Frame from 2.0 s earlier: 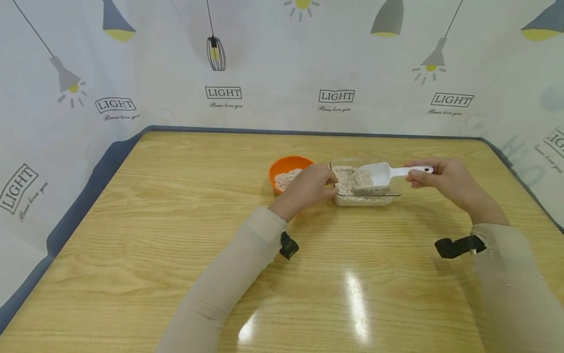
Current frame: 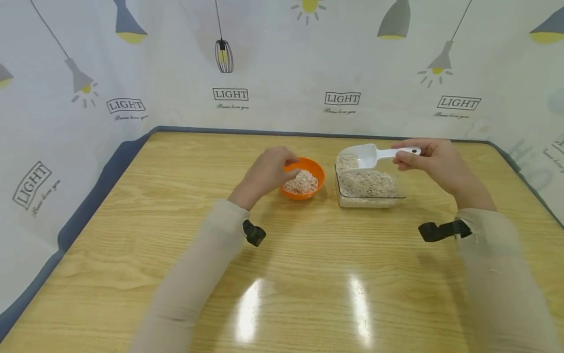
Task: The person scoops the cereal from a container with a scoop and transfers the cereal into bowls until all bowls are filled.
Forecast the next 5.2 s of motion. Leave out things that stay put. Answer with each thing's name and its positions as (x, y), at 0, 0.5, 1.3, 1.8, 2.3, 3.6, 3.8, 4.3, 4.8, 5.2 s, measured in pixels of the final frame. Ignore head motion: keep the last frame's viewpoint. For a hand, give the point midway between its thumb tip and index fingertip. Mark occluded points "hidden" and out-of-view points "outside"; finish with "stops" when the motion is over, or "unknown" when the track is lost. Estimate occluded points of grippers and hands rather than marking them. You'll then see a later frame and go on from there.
white plastic scoop: (370, 156) (351, 156) (326, 164) (321, 169) (320, 171) (329, 163) (333, 159) (357, 150) (381, 154) (388, 159)
left hand: (299, 168) (284, 168) (278, 175) (280, 178) (280, 178) (280, 177) (280, 176) (289, 173) (312, 175) (329, 178)
right hand: (389, 153) (370, 152) (344, 158) (337, 161) (333, 162) (343, 158) (349, 155) (372, 146) (395, 149) (400, 154)

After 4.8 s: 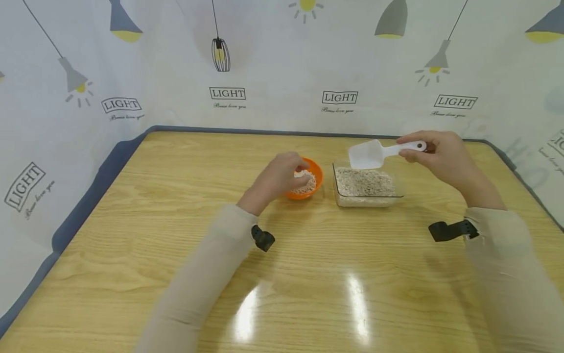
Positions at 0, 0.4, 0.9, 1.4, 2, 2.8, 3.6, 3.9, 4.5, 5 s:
white plastic scoop: (379, 153) (386, 158) (395, 163) (399, 166) (394, 173) (385, 180) (379, 181) stops
left hand: (310, 174) (327, 177) (332, 187) (337, 189) stops
right hand: (392, 149) (398, 153) (407, 156) (402, 157) (398, 165) (395, 177) stops

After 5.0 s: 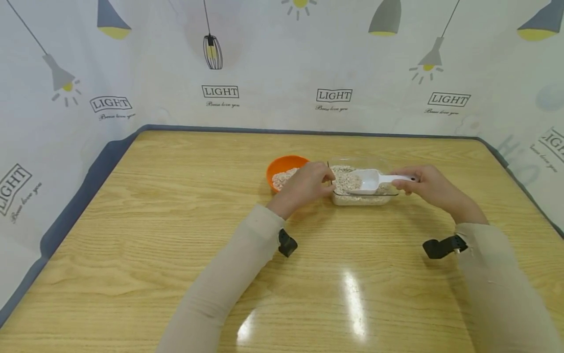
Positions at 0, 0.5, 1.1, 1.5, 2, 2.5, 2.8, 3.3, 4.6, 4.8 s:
white plastic scoop: (375, 180) (377, 179) (380, 175) (382, 172) (377, 165) (362, 161) (353, 162) (340, 165) (325, 164) (324, 164)
left hand: (332, 187) (332, 187) (331, 181) (325, 178) (306, 170) (283, 167) (274, 168) (271, 172) (271, 180) (271, 180)
right hand: (387, 177) (390, 177) (395, 175) (398, 171) (391, 165) (376, 161) (367, 161) (354, 162) (338, 159) (336, 158)

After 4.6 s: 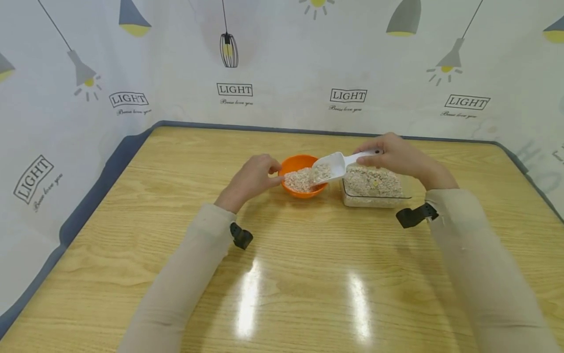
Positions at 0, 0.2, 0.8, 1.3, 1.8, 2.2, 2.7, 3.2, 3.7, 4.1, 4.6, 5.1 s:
white plastic scoop: (338, 165) (337, 164) (331, 163) (327, 164) (326, 165) (333, 161) (354, 150) (373, 152) (390, 157) (398, 163) (398, 171) (396, 177)
left hand: (284, 179) (284, 179) (284, 179) (284, 178) (285, 179) (284, 179) (289, 172) (312, 172) (334, 175) (343, 184) (344, 189) (340, 188)
right hand: (352, 160) (349, 158) (342, 157) (337, 160) (339, 161) (348, 157) (366, 150) (385, 150) (401, 154) (405, 159) (405, 166) (404, 173)

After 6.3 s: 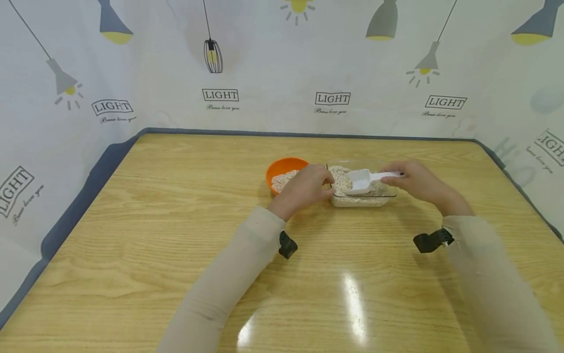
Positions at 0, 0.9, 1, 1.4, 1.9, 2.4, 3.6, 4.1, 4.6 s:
white plastic scoop: (368, 179) (366, 180) (367, 180) (371, 177) (377, 174) (379, 170) (352, 159) (329, 159) (315, 161)
left hand: (329, 191) (330, 191) (331, 191) (332, 191) (332, 185) (323, 176) (278, 168) (272, 172) (272, 177)
right hand: (376, 176) (377, 175) (378, 175) (383, 174) (391, 172) (395, 170) (366, 158) (343, 156) (328, 157)

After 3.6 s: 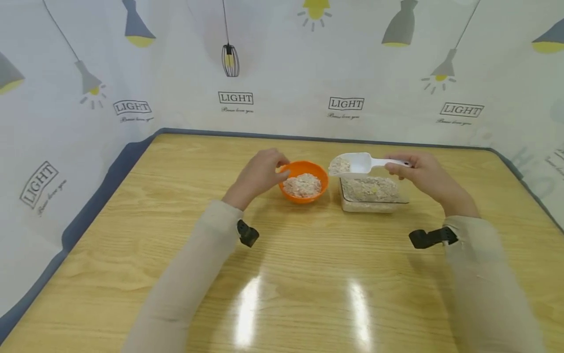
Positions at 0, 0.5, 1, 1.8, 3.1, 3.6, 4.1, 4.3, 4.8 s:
white plastic scoop: (365, 164) (342, 163) (328, 164) (317, 164) (328, 158) (342, 150) (364, 152) (374, 154) (393, 165)
left hand: (290, 170) (284, 175) (284, 180) (284, 182) (284, 183) (284, 182) (300, 178) (309, 180) (336, 184)
right hand: (380, 163) (356, 161) (341, 161) (328, 160) (336, 153) (351, 148) (373, 149) (384, 151) (402, 162)

